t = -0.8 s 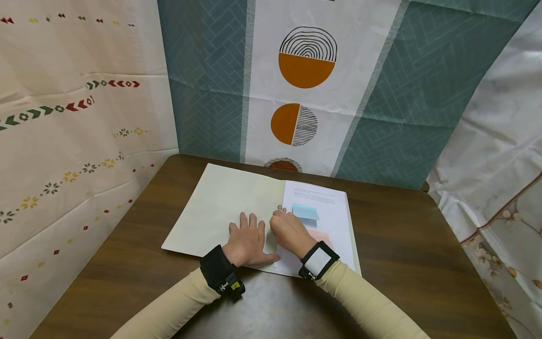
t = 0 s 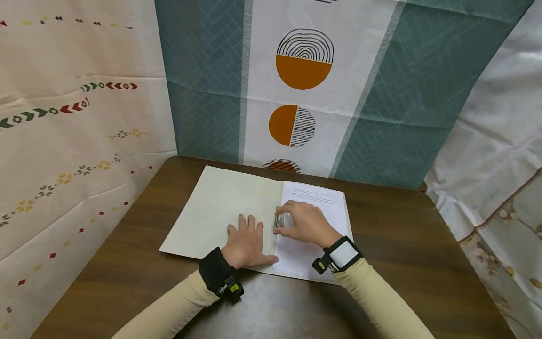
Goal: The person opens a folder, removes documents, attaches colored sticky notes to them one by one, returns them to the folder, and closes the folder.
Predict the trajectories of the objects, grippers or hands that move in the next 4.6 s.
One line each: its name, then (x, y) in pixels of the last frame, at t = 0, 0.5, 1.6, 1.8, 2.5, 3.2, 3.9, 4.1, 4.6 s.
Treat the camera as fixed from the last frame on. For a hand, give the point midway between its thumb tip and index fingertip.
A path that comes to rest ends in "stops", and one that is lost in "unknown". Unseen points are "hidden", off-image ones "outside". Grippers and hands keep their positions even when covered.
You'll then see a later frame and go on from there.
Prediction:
cream paper folder: (257, 219) (257, 219) (257, 219) (257, 219) (259, 219) (260, 219) (270, 221) (272, 220) (276, 223)
left hand: (265, 243) (265, 243) (257, 229) (242, 217) (186, 204) (188, 192) (226, 170) (240, 169) (266, 176)
right hand: (274, 225) (307, 225) (334, 244) (334, 243) (333, 243) (334, 244) (335, 244) (335, 245) (331, 246)

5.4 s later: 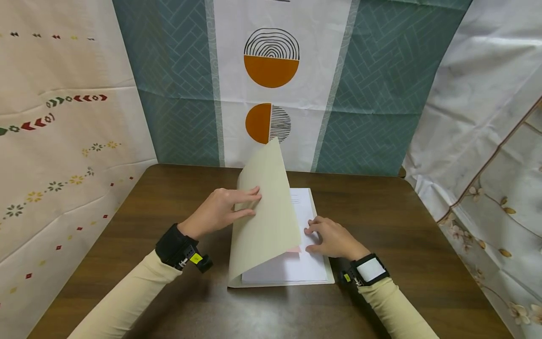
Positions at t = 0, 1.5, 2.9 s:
cream paper folder: (269, 224) (278, 231) hidden
left hand: (254, 207) (275, 237) unknown
right hand: (304, 243) (325, 236) unknown

